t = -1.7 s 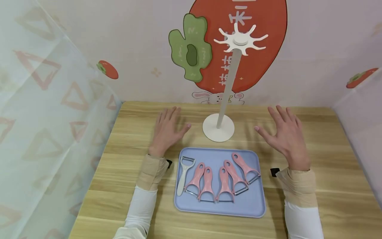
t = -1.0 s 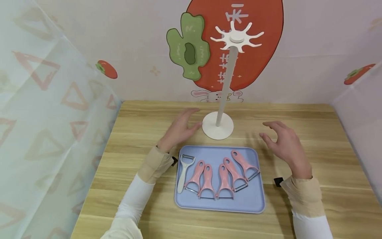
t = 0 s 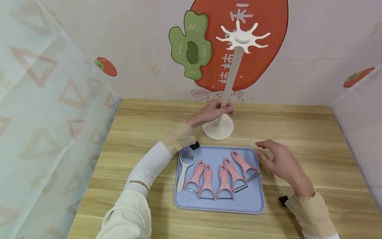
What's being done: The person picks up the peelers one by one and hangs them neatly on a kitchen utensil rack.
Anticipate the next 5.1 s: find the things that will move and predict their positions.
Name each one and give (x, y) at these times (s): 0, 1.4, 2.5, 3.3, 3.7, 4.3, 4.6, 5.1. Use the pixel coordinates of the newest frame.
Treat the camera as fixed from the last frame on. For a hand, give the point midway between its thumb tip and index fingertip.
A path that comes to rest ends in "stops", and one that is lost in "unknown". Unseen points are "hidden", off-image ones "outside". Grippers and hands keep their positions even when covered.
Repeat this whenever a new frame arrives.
pink peeler: (245, 165) (244, 165) (250, 159) (254, 145) (257, 134) (265, 121) (267, 112) (274, 101)
left hand: (231, 110) (235, 104) stops
right hand: (255, 150) (241, 163) (246, 159) (251, 146) (254, 135) (263, 122) (266, 114) (271, 103)

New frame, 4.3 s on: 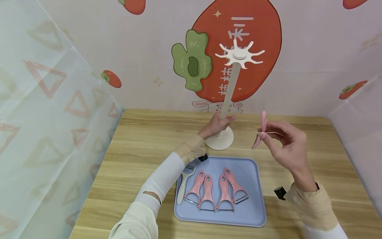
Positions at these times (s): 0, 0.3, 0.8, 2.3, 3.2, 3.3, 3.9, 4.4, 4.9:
pink peeler: (263, 130) (265, 121) (270, 111) (271, 80) (261, 79) (260, 79) (256, 80) (255, 80) (252, 81)
right hand: (261, 131) (263, 123) (268, 112) (268, 81) (259, 80) (258, 80) (254, 81) (252, 81) (249, 81)

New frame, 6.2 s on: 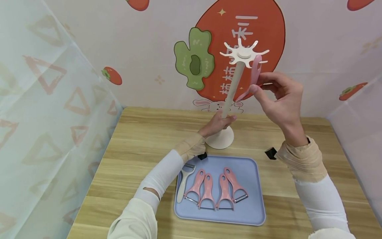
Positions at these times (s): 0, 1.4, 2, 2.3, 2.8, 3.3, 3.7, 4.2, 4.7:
right hand: (254, 81) (261, 97) (251, 135) (245, 150) (242, 160) (231, 175) (230, 177) stops

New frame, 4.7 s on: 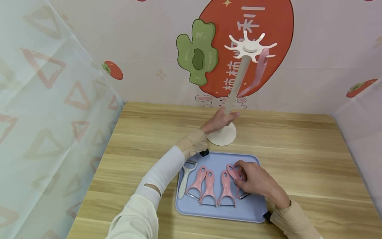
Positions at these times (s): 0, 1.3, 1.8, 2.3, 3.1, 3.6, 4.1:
pink peeler: (238, 180) (241, 176) (246, 167) (253, 157) (262, 140) (267, 136) (271, 126)
left hand: (232, 117) (232, 117) (233, 117) (237, 115) (238, 110) stops
right hand: (232, 175) (236, 175) (241, 164) (248, 155) (259, 141) (266, 136) (270, 127)

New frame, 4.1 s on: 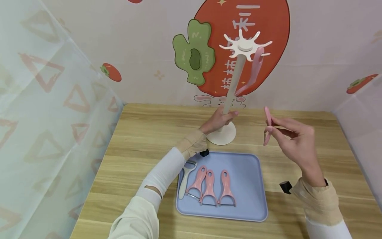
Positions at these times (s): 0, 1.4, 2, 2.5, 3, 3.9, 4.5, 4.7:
pink peeler: (269, 125) (274, 95) (277, 77) (277, 70) (274, 66) (269, 61) (266, 62) (265, 63)
left hand: (237, 108) (237, 111) (232, 116) (231, 117) (233, 116) (230, 117) stops
right hand: (268, 126) (273, 93) (275, 77) (276, 68) (274, 63) (270, 58) (266, 59) (264, 61)

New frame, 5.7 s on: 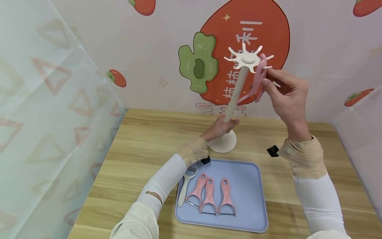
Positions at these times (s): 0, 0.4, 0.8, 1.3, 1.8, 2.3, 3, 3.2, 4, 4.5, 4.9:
right hand: (262, 75) (262, 75) (263, 76) (268, 87) (267, 103) (259, 121) (250, 143) (247, 149) (231, 170) (229, 178) (227, 188)

